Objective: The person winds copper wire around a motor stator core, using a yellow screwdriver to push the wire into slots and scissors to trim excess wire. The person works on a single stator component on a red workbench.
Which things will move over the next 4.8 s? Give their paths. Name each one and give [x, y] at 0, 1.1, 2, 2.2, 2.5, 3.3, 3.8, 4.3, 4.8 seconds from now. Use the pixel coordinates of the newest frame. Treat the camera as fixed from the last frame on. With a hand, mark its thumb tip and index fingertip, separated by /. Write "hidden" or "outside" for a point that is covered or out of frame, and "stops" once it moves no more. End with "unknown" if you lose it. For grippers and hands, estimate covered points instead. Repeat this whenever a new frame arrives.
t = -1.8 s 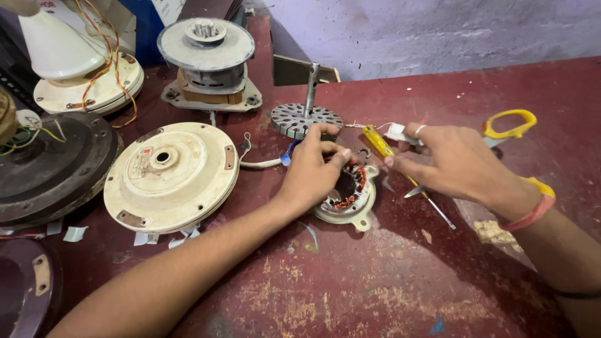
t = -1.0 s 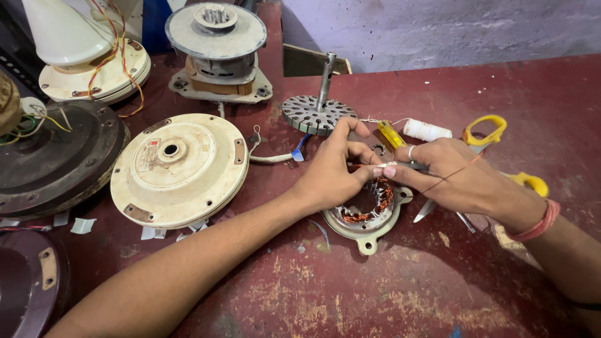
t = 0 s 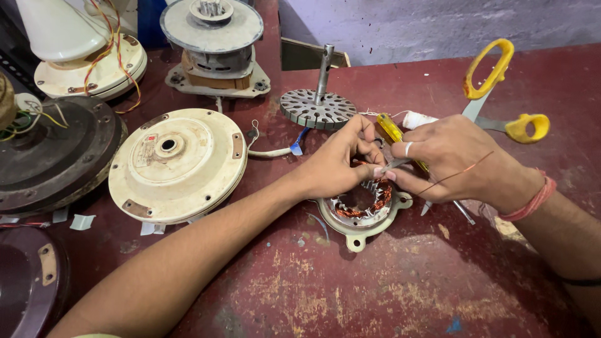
yellow-handled scissors: [471, 118] [482, 186] [514, 156] [519, 147] [509, 147] [493, 131] [471, 126] [466, 131] [488, 116]
copper-wound stator in metal housing: [359, 202] [363, 201] [367, 200] [367, 200] [368, 199] [353, 176] [353, 168] stops
left hand: [381, 170]/[371, 143] [374, 158]/[353, 140] [384, 169]/[367, 134] [387, 228]/[349, 154] [376, 238]/[355, 167] [352, 216]/[384, 143] [359, 198]/[358, 178] [365, 192]/[371, 184] [365, 189]/[368, 184]
right hand: [392, 176]/[402, 162] [382, 155]/[419, 189] [440, 141]/[453, 152] [437, 149]/[461, 157] [421, 152]/[444, 147] [393, 195]/[408, 158] [371, 190]/[390, 157] [376, 191]/[389, 166] [400, 195]/[423, 175]

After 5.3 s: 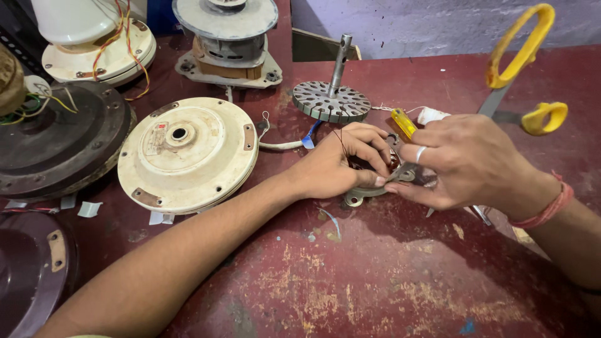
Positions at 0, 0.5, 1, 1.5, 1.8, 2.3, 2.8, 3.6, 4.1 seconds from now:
yellow-handled scissors: [486, 113] [493, 112] [533, 152] [509, 180] [515, 188] [521, 183] [510, 183] [491, 187] [479, 185]
copper-wound stator in metal housing: [364, 164] [363, 164] [358, 162] [352, 161] [352, 161] [354, 162] [340, 172] [346, 179] [351, 182]
left hand: [377, 186]/[384, 181] [379, 184]/[384, 178] [383, 171]/[381, 167] [335, 107]/[360, 107] [298, 53]/[350, 50] [365, 158]/[388, 133] [367, 153]/[361, 118] [372, 149]/[367, 109] [371, 146]/[353, 120]
right hand: [392, 193]/[417, 162] [401, 183]/[417, 163] [459, 127]/[477, 146] [443, 141]/[436, 142] [424, 144]/[425, 146] [424, 156]/[433, 170] [419, 153]/[418, 153] [404, 155]/[396, 148] [384, 148]/[382, 151]

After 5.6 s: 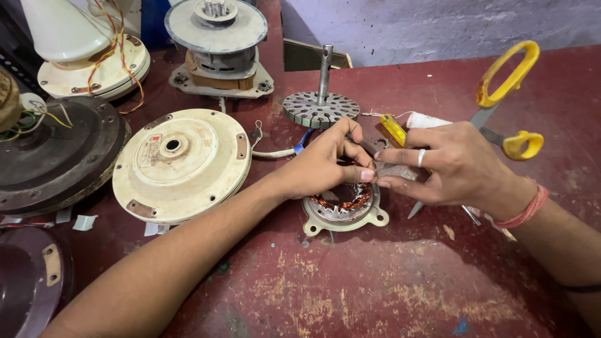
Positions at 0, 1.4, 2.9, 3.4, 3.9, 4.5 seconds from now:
yellow-handled scissors: [474, 128] [526, 172] [457, 188] [453, 183] [457, 181] [502, 126]
copper-wound stator in metal housing: [343, 195] [345, 188] [346, 166] stops
left hand: [374, 174]/[362, 143] [339, 170]/[357, 116] [369, 142]/[354, 144] [371, 139]/[359, 139] [363, 140]/[365, 139] [362, 158]/[367, 158]
right hand: [386, 184]/[382, 159] [418, 140]/[427, 129] [383, 139]/[376, 132] [376, 140]/[366, 133] [382, 134]/[373, 135] [394, 172]/[397, 138]

